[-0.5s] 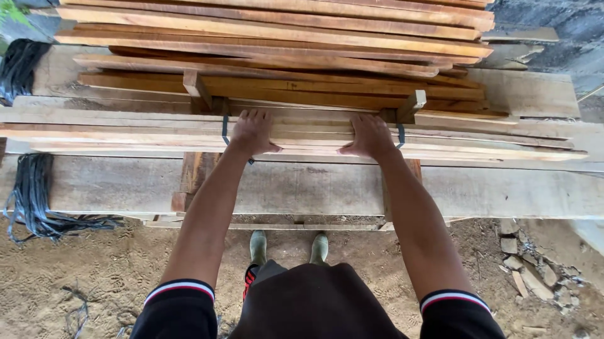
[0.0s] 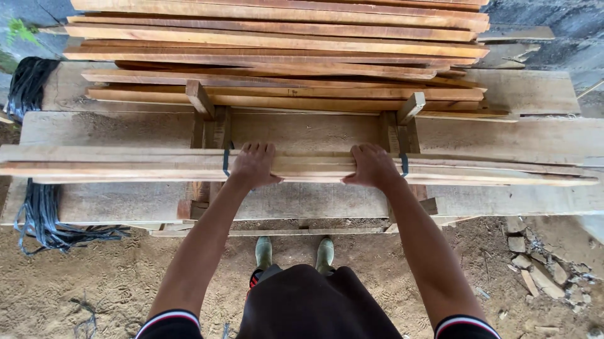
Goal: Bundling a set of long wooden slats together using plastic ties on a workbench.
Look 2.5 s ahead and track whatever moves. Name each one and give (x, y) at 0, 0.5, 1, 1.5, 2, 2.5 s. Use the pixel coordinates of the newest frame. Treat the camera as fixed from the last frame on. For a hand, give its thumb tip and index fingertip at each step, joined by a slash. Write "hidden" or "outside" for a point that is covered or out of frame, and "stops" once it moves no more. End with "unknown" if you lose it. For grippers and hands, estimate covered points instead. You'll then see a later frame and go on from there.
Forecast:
tied bundle of wooden slats: (310, 165) (309, 159) (304, 141) (306, 145) stops
left hand: (276, 178)/(269, 153) (278, 168)/(273, 138) (276, 147)/(268, 124) (306, 142)/(306, 123) (283, 150)/(281, 130) (262, 171)/(272, 136)
right hand: (346, 181)/(356, 157) (342, 172)/(352, 140) (342, 148)/(354, 121) (310, 144)/(313, 125) (333, 150)/(343, 124) (356, 166)/(353, 136)

